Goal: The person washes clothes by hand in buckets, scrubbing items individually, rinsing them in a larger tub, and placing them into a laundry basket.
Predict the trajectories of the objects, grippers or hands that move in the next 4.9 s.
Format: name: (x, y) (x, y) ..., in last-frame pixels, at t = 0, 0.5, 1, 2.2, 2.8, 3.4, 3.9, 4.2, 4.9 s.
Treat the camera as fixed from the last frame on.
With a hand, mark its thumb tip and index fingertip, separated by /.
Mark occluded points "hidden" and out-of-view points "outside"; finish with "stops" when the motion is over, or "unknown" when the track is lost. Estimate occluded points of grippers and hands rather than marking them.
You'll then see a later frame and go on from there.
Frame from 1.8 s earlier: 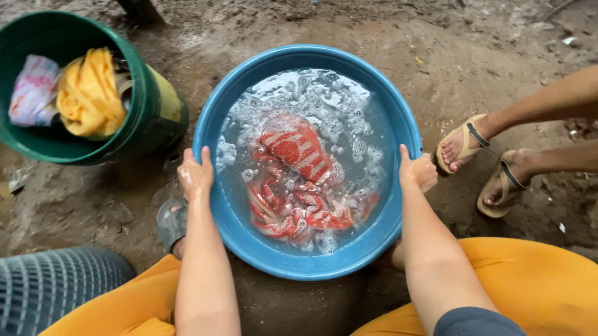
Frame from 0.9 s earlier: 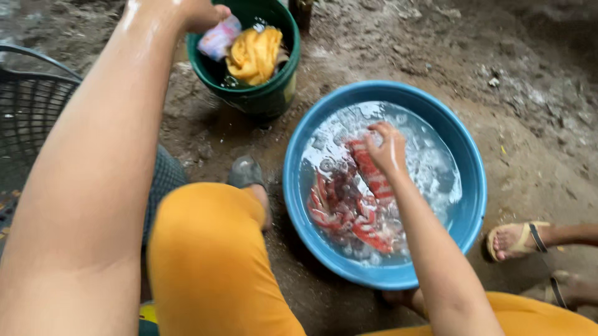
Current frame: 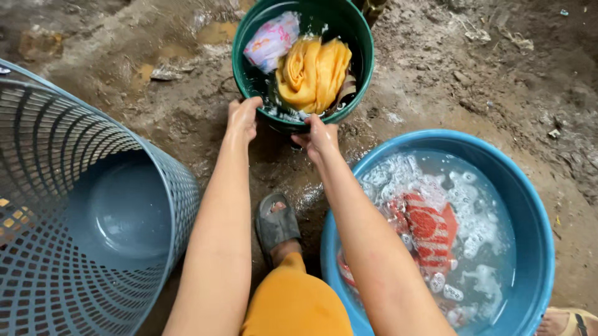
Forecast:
green plastic bucket: (303, 62) (294, 68) (284, 88) (286, 98) (284, 89) stops
lilac Barbie-print garment: (272, 41) (272, 41) (272, 41) (272, 41) (272, 41) (272, 41) (243, 88) (252, 96) (292, 32)
left hand: (260, 100)/(253, 99) (271, 122)/(259, 118) (296, 152)/(284, 153) (308, 137)/(275, 128) (321, 151)/(285, 90) (299, 131)/(283, 101) (253, 137)/(253, 133) (253, 121)/(254, 117) (259, 64)/(265, 60)
right hand: (307, 114)/(308, 113) (322, 126)/(320, 126) (342, 127)/(339, 126) (392, 226)/(383, 208) (385, 212)/(366, 193) (336, 145)/(326, 136) (256, 99)/(243, 85) (263, 122)/(261, 117) outside

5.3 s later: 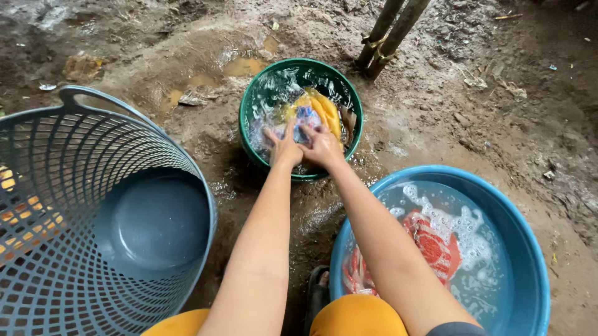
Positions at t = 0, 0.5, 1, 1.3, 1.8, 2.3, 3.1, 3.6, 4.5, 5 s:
lilac Barbie-print garment: (301, 122) (298, 137) (301, 125) (315, 127) (301, 142) (335, 103) (327, 119) (312, 141) (342, 67) (309, 124)
left hand: (298, 149)/(289, 123) (275, 121)/(298, 123) (279, 108)/(289, 115) (286, 113)/(286, 114) (299, 144)/(293, 141) (328, 57)/(332, 48) (299, 102)/(303, 97) (296, 153)/(289, 133) (264, 30)/(279, 11) (298, 123)/(294, 87)
right hand: (298, 147)/(300, 122) (303, 145)/(311, 130) (288, 125)/(298, 117) (324, 132)/(340, 115) (308, 159)/(309, 155) (333, 104)/(340, 60) (358, 98)/(357, 88) (300, 163)/(295, 135) (448, 19)/(416, 12) (311, 95)/(308, 86)

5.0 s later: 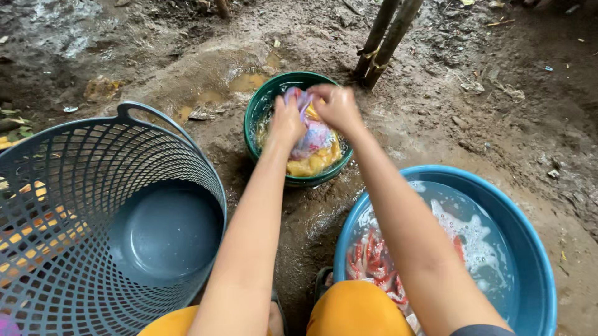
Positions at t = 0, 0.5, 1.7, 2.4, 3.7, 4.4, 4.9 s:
lilac Barbie-print garment: (309, 129) (287, 146) (307, 145) (325, 88) (311, 113) (319, 100) (302, 138)
left hand: (299, 128)/(295, 95) (295, 167)/(290, 154) (295, 166)/(294, 158) (314, 121)/(300, 91) (307, 99)/(297, 88) (289, 74)/(290, 76) (323, 118)/(333, 105)
right hand: (311, 102)/(308, 94) (299, 176)/(296, 162) (308, 159)/(307, 149) (341, 87)/(330, 63) (342, 93)/(329, 87) (367, 52)/(345, 72) (286, 184)/(290, 179)

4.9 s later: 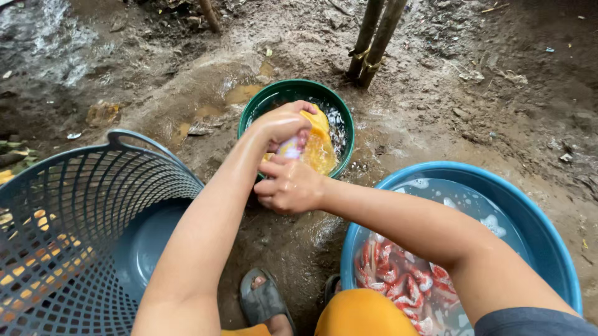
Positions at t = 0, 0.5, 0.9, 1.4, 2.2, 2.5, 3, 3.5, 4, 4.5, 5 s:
gray perforated laundry basket: (101, 241) (101, 241) (101, 241) (101, 241) (108, 240) (106, 256) (102, 247) (100, 262) stops
lilac Barbie-print garment: (292, 147) (285, 163) (258, 116) (100, 222) (170, 245) stops
yellow garment: (318, 142) (318, 142) (318, 142) (318, 142) (318, 142) (318, 142) (318, 142) (289, 140) (296, 144) (311, 108) (298, 149)
left hand: (307, 127)/(317, 113) (313, 135)/(312, 120) (218, 102)/(229, 102) (24, 262)/(39, 254) outside outside outside (257, 167)/(255, 154) (269, 180)/(264, 163) (264, 139)/(263, 127) (330, 198)/(335, 175)
right hand: (273, 201)/(277, 195) (282, 162)/(280, 168) (251, 95)/(249, 100) (178, 212)/(171, 186) (212, 221)/(203, 207) (195, 261)/(197, 241) (190, 231)/(195, 207) (273, 164)/(272, 149) (293, 142)/(288, 136) (365, 51)/(372, 23) (291, 131)/(289, 117)

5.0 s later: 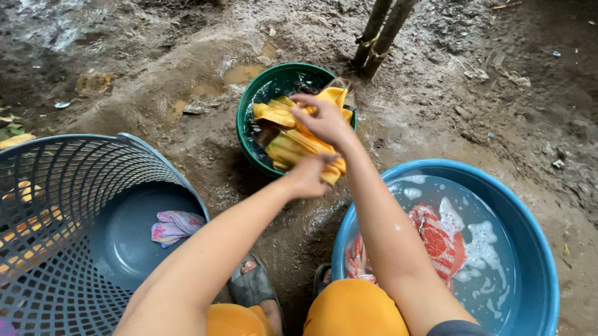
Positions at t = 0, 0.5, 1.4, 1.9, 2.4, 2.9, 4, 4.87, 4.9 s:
lilac Barbie-print garment: hidden hidden hidden hidden hidden hidden (278, 84) (281, 137) (281, 139)
yellow garment: (304, 135) (320, 124) (286, 110) stops
dark brown garment: (268, 135) (268, 135) (298, 131) (299, 139) (298, 132) (305, 94) stops
left hand: (331, 187)/(337, 164) (270, 147)/(269, 126) (311, 102)/(295, 68) (253, 143)/(254, 139) (243, 130)/(241, 113) (247, 143)/(237, 129) (281, 128)/(277, 111) (272, 158)/(281, 148) (270, 158)/(280, 150)
right hand: (296, 116)/(295, 102) (294, 123)/(286, 119) (316, 100)/(312, 81) (305, 149)/(296, 132) (305, 133)/(304, 126) (254, 122)/(249, 115) (287, 54)/(289, 50) (308, 148)/(304, 137) (310, 151)/(303, 139)

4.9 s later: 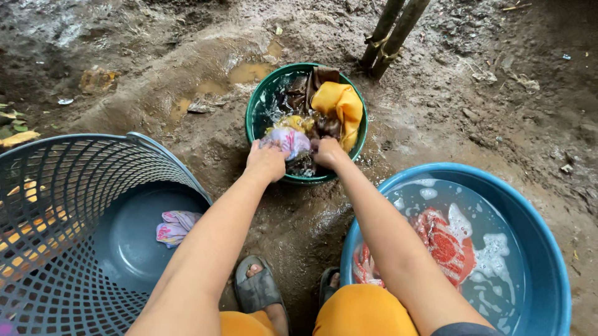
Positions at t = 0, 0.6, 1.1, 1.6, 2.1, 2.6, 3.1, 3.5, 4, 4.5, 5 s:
lilac Barbie-print garment: (289, 143) (330, 104) (337, 137) (331, 81) (310, 146) (305, 144) (335, 90) (306, 154) (331, 102) (366, 116) (355, 119)
left hand: (278, 163)/(288, 154) (315, 122)/(306, 105) (325, 134)/(319, 139) (314, 2)/(311, 5) (295, 154)/(292, 146) (295, 138)/(282, 139) (326, 44)/(329, 58) (322, 112)/(321, 120) (349, 141)/(330, 82) (340, 114)/(357, 69) (354, 126)/(365, 112)
right hand: (318, 155)/(310, 143) (353, 94)/(357, 85) (382, 113)/(387, 88) (411, 83)/(417, 75) (316, 162)/(314, 144) (323, 147)/(324, 135) (328, 72)/(329, 33) (308, 163)/(313, 147) (327, 97)/(333, 92) (389, 112)/(390, 100) (371, 100)/(349, 92)

